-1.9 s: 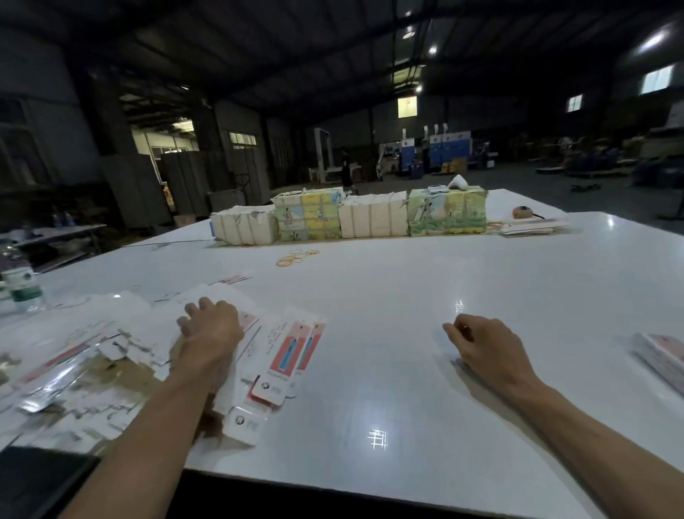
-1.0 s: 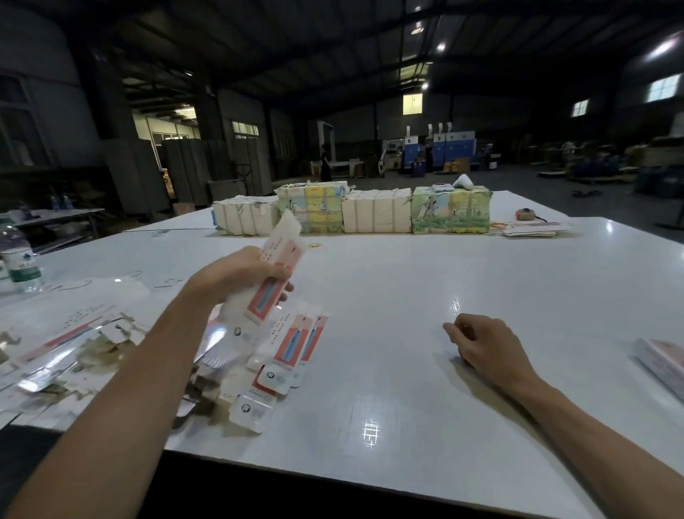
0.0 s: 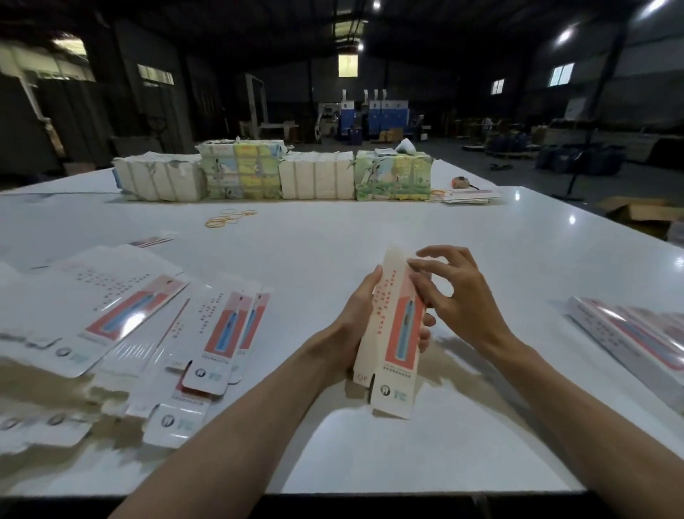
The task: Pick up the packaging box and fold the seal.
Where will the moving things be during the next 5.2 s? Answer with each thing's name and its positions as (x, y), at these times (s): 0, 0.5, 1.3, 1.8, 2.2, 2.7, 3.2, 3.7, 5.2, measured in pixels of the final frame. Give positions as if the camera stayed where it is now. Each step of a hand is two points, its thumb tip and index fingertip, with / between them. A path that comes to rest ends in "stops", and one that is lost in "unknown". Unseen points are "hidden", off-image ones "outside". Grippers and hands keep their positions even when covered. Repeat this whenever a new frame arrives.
white and red toothbrush box: (395, 332) (399, 326) (393, 318) (394, 326) (386, 330) (387, 331) (390, 336) (390, 339) (451, 288)
left hand: (385, 270)/(423, 306) (400, 264)/(439, 305) (381, 260)/(377, 253) (428, 308)/(395, 248) (421, 312)/(391, 263) (424, 319)/(399, 267) (426, 324)/(400, 265) (429, 327)/(405, 258) (405, 273)/(402, 268)
right hand: (416, 278)/(413, 263) (432, 260)/(427, 267) (407, 271)/(416, 239) (409, 273)/(409, 255) (422, 255)/(418, 250) (422, 268)/(411, 262) (418, 262)/(411, 266) (423, 265)/(415, 270) (449, 306)/(455, 286)

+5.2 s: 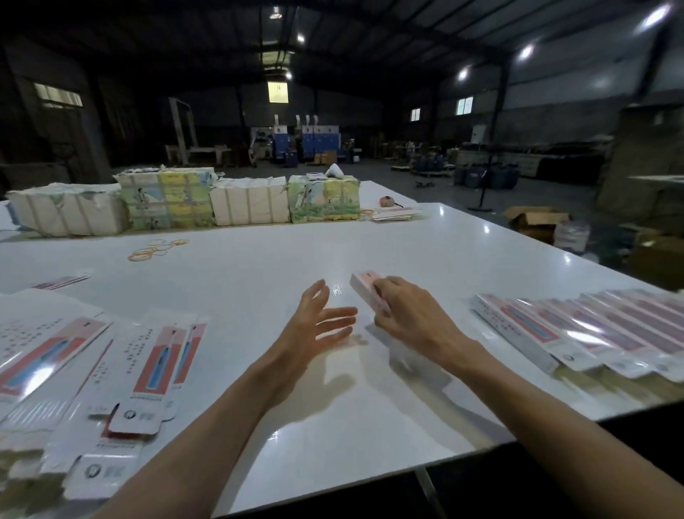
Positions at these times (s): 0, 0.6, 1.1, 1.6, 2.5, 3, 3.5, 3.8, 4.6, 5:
white and red toothbrush box: (376, 297) (508, 329) (515, 328) stops
white and red toothbrush box: (147, 371) (147, 371) (147, 371) (146, 359) (136, 363) (293, 318) (305, 336) (307, 336) (313, 325) (314, 329)
left hand: (332, 288)/(331, 284) (347, 320)/(361, 316) (283, 315)/(278, 321) (185, 357)/(135, 330) (168, 335)/(127, 303) (311, 291)/(307, 287) (297, 284)/(325, 304) (301, 284)/(331, 302) (312, 271)/(353, 303) (314, 274)/(349, 315)
right hand: (374, 313)/(378, 295) (492, 317)/(486, 297) (357, 303)/(352, 306) (355, 305)/(347, 311) (350, 309)/(341, 316) (347, 288)/(338, 280) (325, 291)/(321, 276) (328, 281)/(325, 281) (342, 272)/(335, 279) (338, 272)/(333, 283)

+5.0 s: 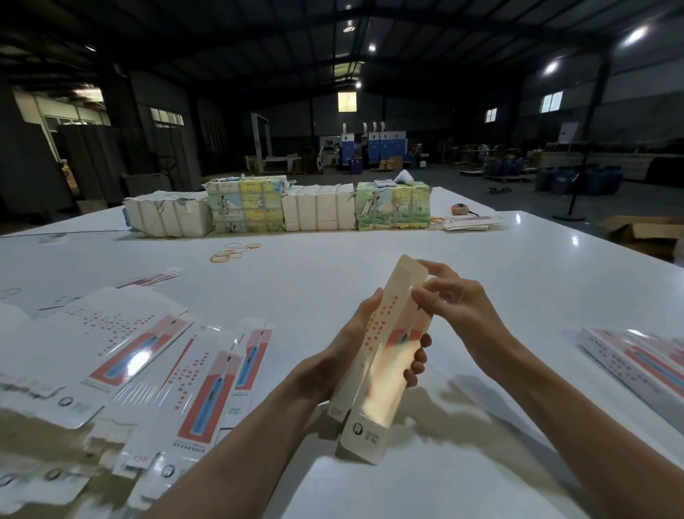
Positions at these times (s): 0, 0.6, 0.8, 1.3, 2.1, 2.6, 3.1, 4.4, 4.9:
white and red toothbrush box: (387, 355) (380, 347) (387, 349) (382, 348) (380, 370) (377, 372) (363, 363) (364, 366) (374, 350)
left hand: (386, 291)/(425, 340) (368, 286)/(413, 323) (377, 293)/(378, 293) (421, 324)/(381, 271) (423, 352)/(399, 297) (423, 351)/(402, 297) (407, 344)/(381, 286) (410, 339)/(383, 285) (357, 292)/(346, 283)
right hand: (415, 291)/(407, 303) (398, 300)/(411, 265) (402, 300)/(410, 269) (400, 299)/(400, 267) (421, 297)/(408, 292) (420, 299)/(406, 293) (392, 285)/(385, 286) (396, 294)/(389, 295) (369, 318)/(365, 303)

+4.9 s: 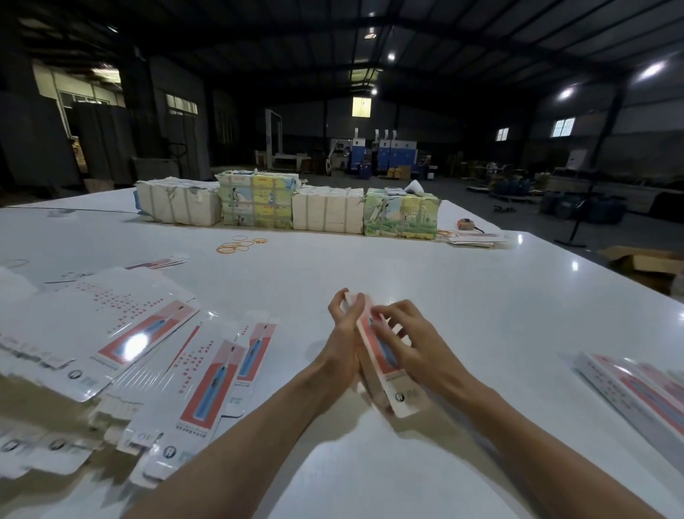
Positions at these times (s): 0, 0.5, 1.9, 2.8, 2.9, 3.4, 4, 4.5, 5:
white and red toothbrush box: (383, 353) (479, 343) (627, 396) stops
white and red toothbrush box: (202, 393) (202, 393) (189, 389) (377, 354) (383, 362) (385, 365) (392, 360) (383, 358) (387, 345)
left hand: (364, 296)/(354, 286) (408, 337)/(417, 336) (232, 368)/(177, 324) (385, 288)/(409, 326) (384, 290)/(415, 330) (383, 292)/(417, 338) (398, 286)/(435, 341) (393, 283)/(423, 337) (405, 281)/(416, 332)
right hand: (375, 322)/(371, 307) (462, 357)/(469, 329) (415, 342)/(403, 342) (420, 308)/(420, 286) (411, 309)/(415, 285) (407, 306)/(405, 306) (424, 290)/(417, 300) (417, 295)/(411, 300) (427, 285)/(418, 291)

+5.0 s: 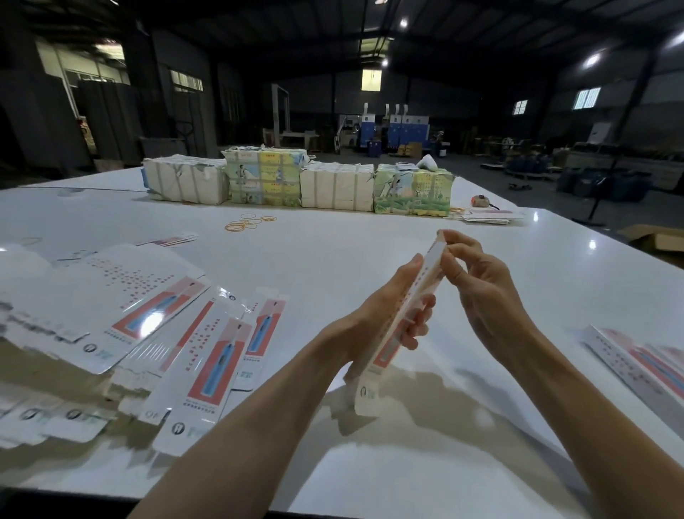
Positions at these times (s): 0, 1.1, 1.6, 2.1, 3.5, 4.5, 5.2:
white and red toothbrush box: (400, 321) (408, 331) (400, 352) (397, 350) (391, 351) (500, 309) hidden
left hand: (418, 256)/(429, 309) (446, 306)/(408, 245) (442, 328)/(423, 279) (439, 330)/(421, 277) (433, 323)/(408, 274) (421, 297)/(419, 293) (424, 329)/(439, 329)
right hand: (442, 260)/(433, 266) (423, 277)/(423, 252) (440, 273)/(429, 268) (443, 271)/(425, 274) (426, 281)/(417, 275) (489, 334)/(501, 291) (521, 317)/(524, 293)

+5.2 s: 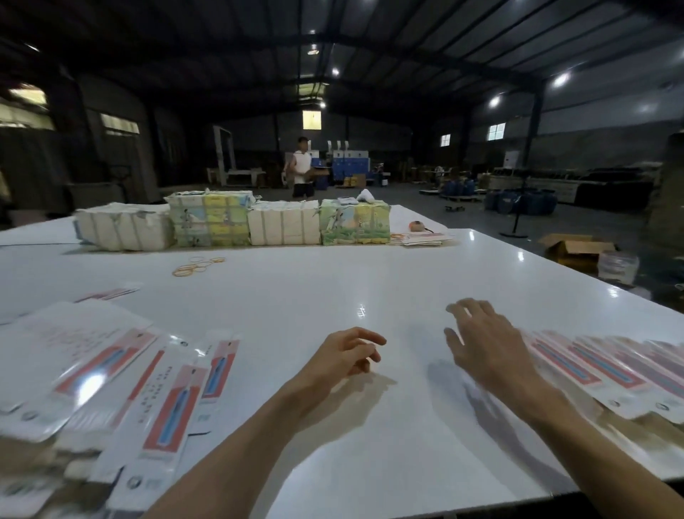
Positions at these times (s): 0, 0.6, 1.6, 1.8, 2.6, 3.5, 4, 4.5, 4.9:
white and red toothbrush box: (162, 417) hidden (213, 332) (308, 326) (351, 348) (349, 346) (351, 349) (357, 350) (348, 341)
left hand: (369, 348)/(382, 346) (306, 342)/(300, 333) (230, 327)/(226, 321) (324, 321)/(320, 310) (344, 305)/(373, 325) (341, 302)/(374, 327) (345, 307)/(378, 336) (355, 306)/(388, 342) (351, 301)/(372, 326)
right hand: (448, 326)/(449, 305) (391, 321)/(382, 317) (386, 326)/(374, 326) (384, 322)/(374, 322) (370, 304)/(366, 294) (363, 298)/(362, 284) (366, 292)/(366, 294) (375, 285)/(373, 295) (371, 283)/(369, 279)

